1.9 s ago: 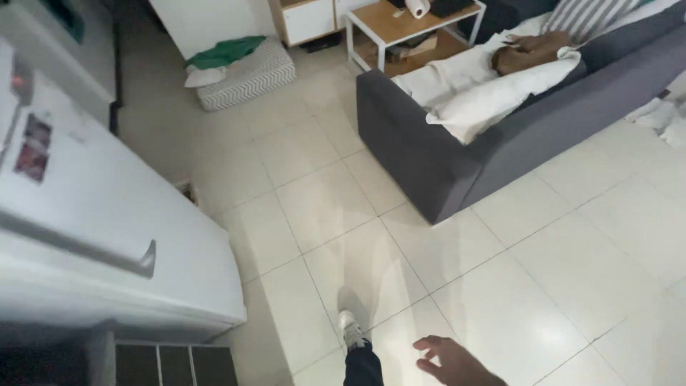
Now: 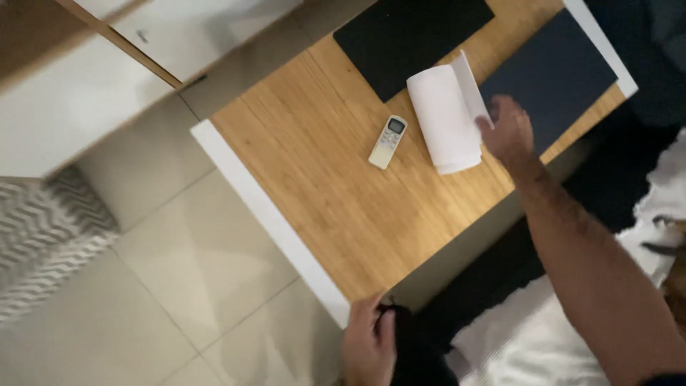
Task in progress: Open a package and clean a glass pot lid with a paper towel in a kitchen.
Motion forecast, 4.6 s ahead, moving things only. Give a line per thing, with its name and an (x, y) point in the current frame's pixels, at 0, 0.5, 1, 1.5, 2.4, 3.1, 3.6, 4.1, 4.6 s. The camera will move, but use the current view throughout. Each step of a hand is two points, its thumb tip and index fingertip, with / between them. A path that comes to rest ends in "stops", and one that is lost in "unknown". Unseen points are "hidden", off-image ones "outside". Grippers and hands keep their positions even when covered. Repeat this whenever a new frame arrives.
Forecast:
white paper towel roll: (443, 118) (413, 149) (411, 153) (402, 177) outside hidden hidden hidden hidden
white paper towel sheet: hidden (462, 186) (455, 190) (459, 200) outside hidden hidden hidden outside
left hand: (383, 316)/(374, 296) (417, 182)/(407, 140) (408, 188)/(392, 152) (405, 205)/(377, 180) outside unknown
right hand: (479, 123)/(491, 109) (477, 219)/(471, 215) (525, 263)/(516, 258) (490, 205)/(500, 222) outside unknown

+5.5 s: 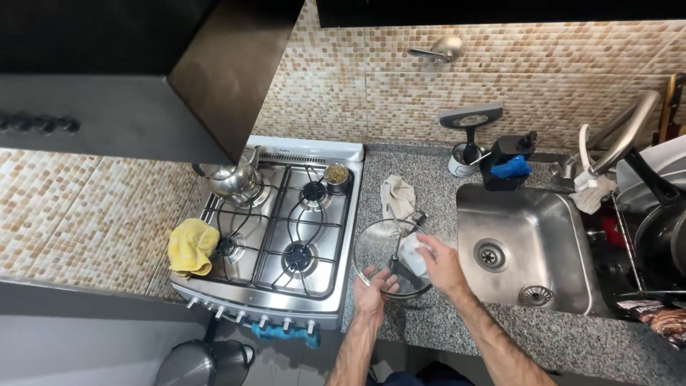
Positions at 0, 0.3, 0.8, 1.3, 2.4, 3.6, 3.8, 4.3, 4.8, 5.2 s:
white paper towel sheet: (414, 253) (416, 254) (426, 262) (455, 258) (514, 279) (439, 213) (479, 217) (423, 306) (477, 223) (452, 285)
glass pot lid with metal stirrer: (392, 258) (402, 257) (415, 255) (427, 250) (435, 258) (453, 286) (448, 279) (446, 260) (434, 255) (420, 246)
left hand: (384, 276)/(373, 267) (388, 276)/(378, 259) (383, 255)/(390, 237) (393, 255)/(397, 226) (393, 273)/(402, 225) (407, 271)/(420, 244) (402, 265)/(415, 241) (401, 257)/(408, 232) (391, 249)/(394, 228) (377, 244)/(378, 228)
right hand: (421, 249)/(419, 236) (416, 246)/(410, 240) (428, 249)/(422, 240) (455, 242)/(452, 234) (519, 263)/(505, 250) (444, 254)/(423, 237) (468, 254)/(454, 233) (428, 313)/(427, 303) (479, 240)/(475, 225) (453, 276)/(458, 270)

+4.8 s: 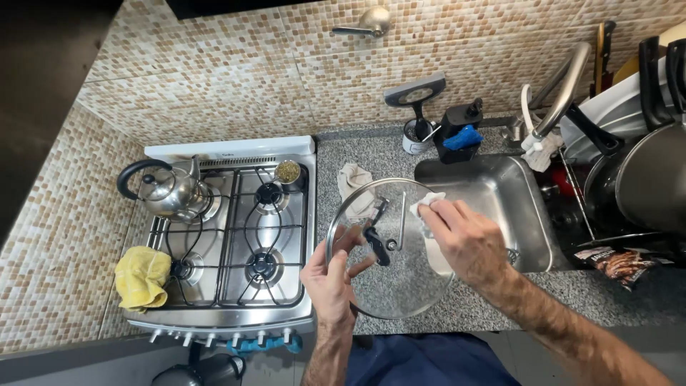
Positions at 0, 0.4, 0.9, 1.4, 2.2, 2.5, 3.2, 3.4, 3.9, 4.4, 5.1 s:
white paper towel sheet: (428, 207) (413, 275) (397, 261) (367, 205) (380, 199) (367, 225) (388, 222) (387, 180) (425, 163) (385, 242) (381, 235)
glass pot lid with metal stirrer: (390, 248) (373, 241) (361, 221) (389, 239) (363, 229) (357, 231) (356, 226) (365, 229) (364, 240) (387, 251) (387, 238)
left hand: (345, 248)/(346, 225) (328, 246)/(327, 229) (315, 234)/(315, 218) (333, 242)/(339, 228) (293, 230)/(303, 222) (293, 230)/(302, 223) (285, 231)/(294, 223) (297, 228)/(303, 218) (292, 226)/(297, 216) (309, 218)/(318, 220) (318, 226)/(334, 235)
right hand: (432, 223)/(426, 209) (412, 266)/(417, 258) (397, 252)/(403, 247) (366, 195)/(370, 193) (382, 213)/(376, 208) (373, 224)/(365, 222) (382, 238)/(375, 228) (392, 185)/(386, 181) (423, 158)/(418, 150) (383, 242)/(366, 239) (386, 248)/(384, 227)

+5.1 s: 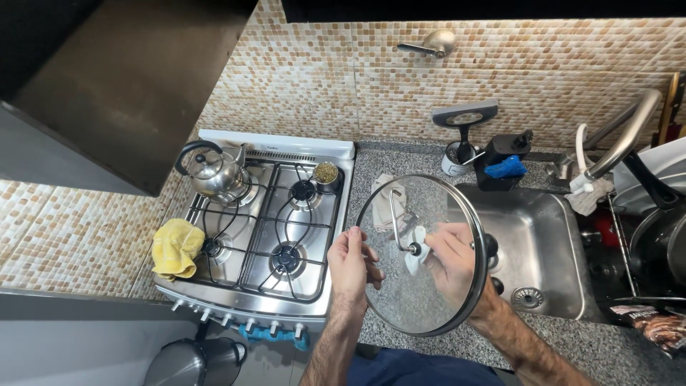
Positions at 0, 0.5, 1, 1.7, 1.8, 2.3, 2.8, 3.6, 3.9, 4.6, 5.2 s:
white paper towel sheet: (417, 249) (439, 232) (431, 290) (437, 256) (438, 251) (442, 232) (450, 255) outside outside outside (457, 259)
glass pot lid with metal stirrer: (420, 254) (426, 281) (396, 253) (426, 328) (433, 338) (415, 304) (440, 292) (442, 329) (465, 335) (562, 363) (365, 241)
left hand: (354, 230)/(367, 241) (359, 233)/(366, 239) (332, 214)/(337, 220) (406, 256)/(380, 232) (437, 284)/(406, 259) (353, 244)/(357, 249) (391, 269)/(388, 242) (422, 347)/(435, 345) unknown
right hand: (419, 262)/(421, 242) (449, 241)/(440, 232) (440, 292)/(437, 276) (386, 270)/(392, 270) (382, 268)/(377, 274) (430, 244)/(408, 238) (450, 267)/(431, 238) outside outside outside (447, 261)/(449, 259)

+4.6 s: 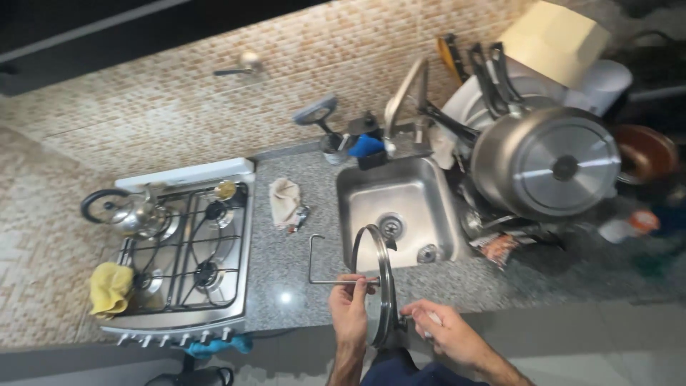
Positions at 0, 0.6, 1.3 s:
white paper towel sheet: (431, 321) (332, 227) (322, 250)
glass pot lid with metal stirrer: (374, 285) (245, 232) (211, 242)
small dark foil package: (298, 219) (298, 219) (299, 269)
left hand: (359, 277)/(360, 277) (240, 238)/(240, 238) (267, 274)/(258, 270)
right hand: (418, 309)/(405, 313) (321, 231)/(330, 229) (307, 250)/(308, 252)

